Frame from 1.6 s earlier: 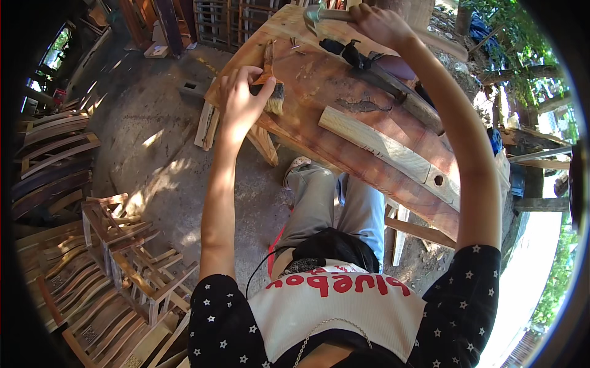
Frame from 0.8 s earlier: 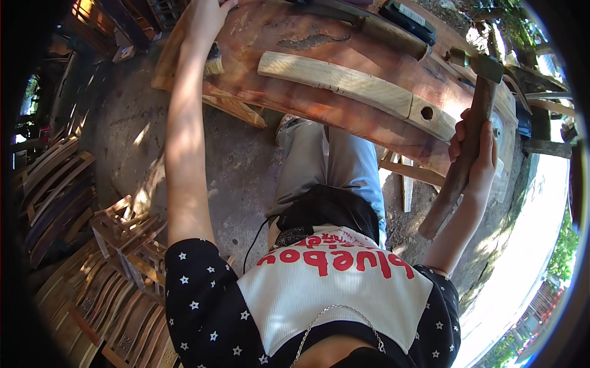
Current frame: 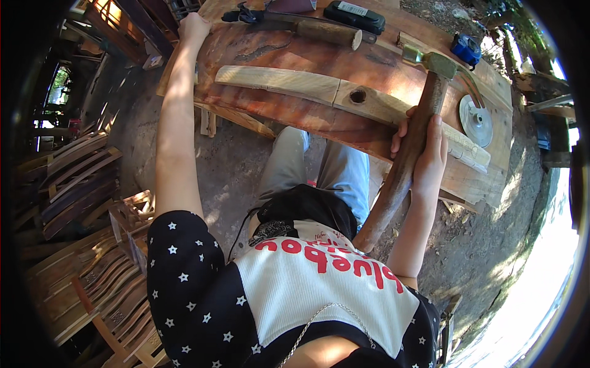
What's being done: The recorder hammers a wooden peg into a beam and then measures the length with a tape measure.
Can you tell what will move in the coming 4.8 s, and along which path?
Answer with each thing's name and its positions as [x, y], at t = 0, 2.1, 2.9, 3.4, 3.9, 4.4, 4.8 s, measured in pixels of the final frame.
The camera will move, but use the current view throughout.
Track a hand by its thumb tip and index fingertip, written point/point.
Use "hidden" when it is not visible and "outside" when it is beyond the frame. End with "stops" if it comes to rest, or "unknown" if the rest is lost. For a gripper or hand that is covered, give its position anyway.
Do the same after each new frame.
claw hammer with wooden handle: [421, 124] [402, 121] [400, 131] [402, 130] [432, 125] [421, 146] [405, 146]
small wooden peg: hidden hidden hidden [344, 99] [353, 99] stops
left hand: [212, 22]/[206, 24] [322, 97]/[330, 94] [334, 102]/[345, 94] [334, 102]/[344, 97] [342, 103]/[344, 94] [348, 102]/[348, 94] [338, 103]/[343, 94]
right hand: [440, 116]/[407, 112] [399, 87]/[385, 96] [403, 81]/[390, 97] [404, 80]/[391, 95] [433, 106]/[421, 112] [404, 153]/[412, 146] [390, 152]/[402, 154]

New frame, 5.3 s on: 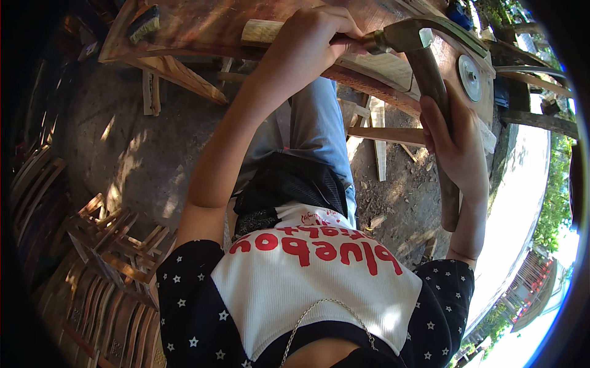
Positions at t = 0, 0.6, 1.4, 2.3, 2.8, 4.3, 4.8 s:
claw hammer with wooden handle: [435, 95] [443, 95] [441, 73] [447, 83] [443, 96] [433, 95] [444, 94]
small wooden peg: [363, 40] [368, 45] [366, 37] [372, 44] [371, 47] [372, 42] [373, 49]
right hand: [424, 101]/[428, 105] [431, 102]/[435, 106] [434, 56]/[425, 69] [437, 71]/[430, 83] [431, 101]/[435, 105] [423, 92]/[430, 99] [435, 100]/[437, 102]

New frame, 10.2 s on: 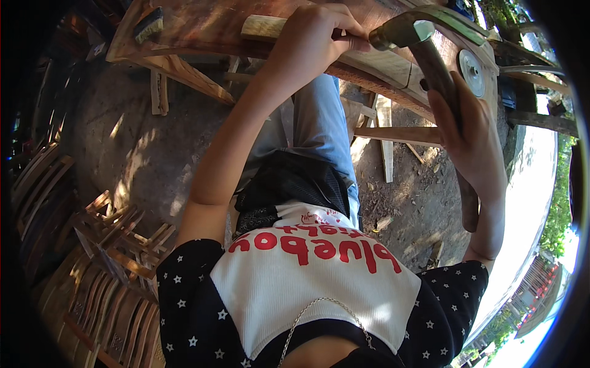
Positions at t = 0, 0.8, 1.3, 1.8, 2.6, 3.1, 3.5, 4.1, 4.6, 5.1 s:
claw hammer with wooden handle: [444, 92] [460, 92] [460, 89] [437, 93] [443, 92] [456, 99] [461, 96] [446, 97] [439, 99] [454, 100]
left hand: [352, 45]/[359, 35] [360, 41]/[365, 34] [363, 44]/[367, 37] [356, 46]/[362, 35] [358, 46]/[362, 36] [364, 41]/[363, 35] [367, 43]/[365, 36] [363, 46]/[366, 36] [370, 48]/[368, 39] [360, 38]/[365, 30]
right hand: [433, 92]/[444, 95] [445, 95]/[453, 99] [446, 93]/[453, 99] [432, 97]/[439, 101] [437, 95]/[440, 96] [444, 103]/[441, 102] [447, 102]/[445, 99] [433, 101]/[437, 100] [427, 104]/[433, 100] [442, 101]/[446, 107]

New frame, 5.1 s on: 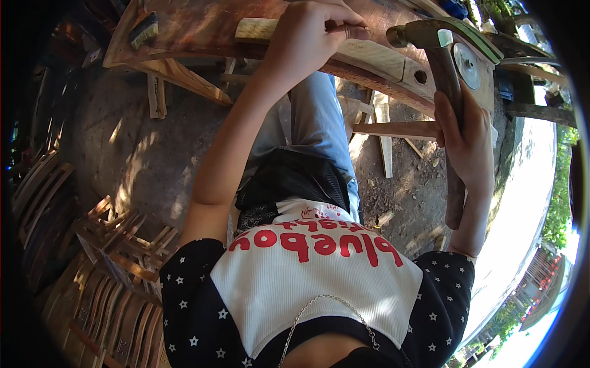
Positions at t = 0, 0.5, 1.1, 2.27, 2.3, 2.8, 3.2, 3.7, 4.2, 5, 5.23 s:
claw hammer with wooden handle: [449, 93] [449, 96] [456, 80] [448, 85] [448, 86] [448, 85] [440, 87] [434, 89] [431, 88] [449, 89] [445, 86]
right hand: [437, 95]/[441, 100] [437, 97]/[440, 104] [437, 87]/[444, 93] [434, 87]/[442, 93] [434, 88]/[442, 94] [434, 88]/[440, 94] [428, 92]/[432, 91] [422, 93]/[431, 94] [424, 89]/[433, 92] [435, 93]/[441, 95] [430, 90]/[436, 94]

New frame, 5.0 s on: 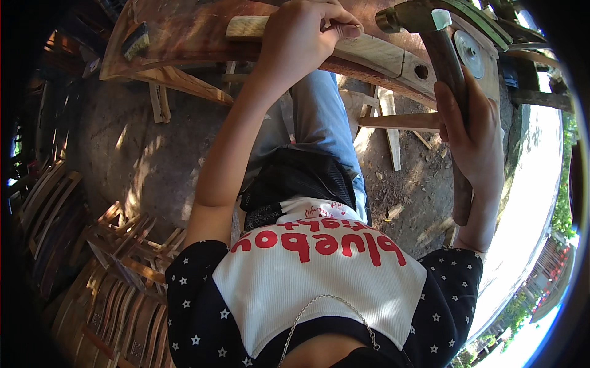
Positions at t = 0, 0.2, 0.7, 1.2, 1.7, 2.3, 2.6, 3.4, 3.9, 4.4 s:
claw hammer with wooden handle: [452, 81] [447, 78] [443, 73] [437, 80] [447, 81] [454, 75] [449, 67] [459, 62] [463, 70] [462, 69]
left hand: [357, 31]/[351, 25] [355, 31]/[350, 25] [344, 31]/[349, 20] [352, 31]/[354, 23] [346, 30]/[349, 22] [355, 30]/[351, 24] [357, 33]/[349, 23] [354, 33]/[350, 24] [350, 25]/[351, 20] [350, 30]/[351, 25]
right hand: [437, 86]/[443, 88] [431, 83]/[438, 86] [425, 81]/[438, 82] [424, 83]/[440, 90] [433, 84]/[442, 87] [435, 80]/[443, 82] [428, 73]/[438, 73] [438, 68]/[442, 70] [447, 74]/[451, 77] [445, 75]/[447, 72]

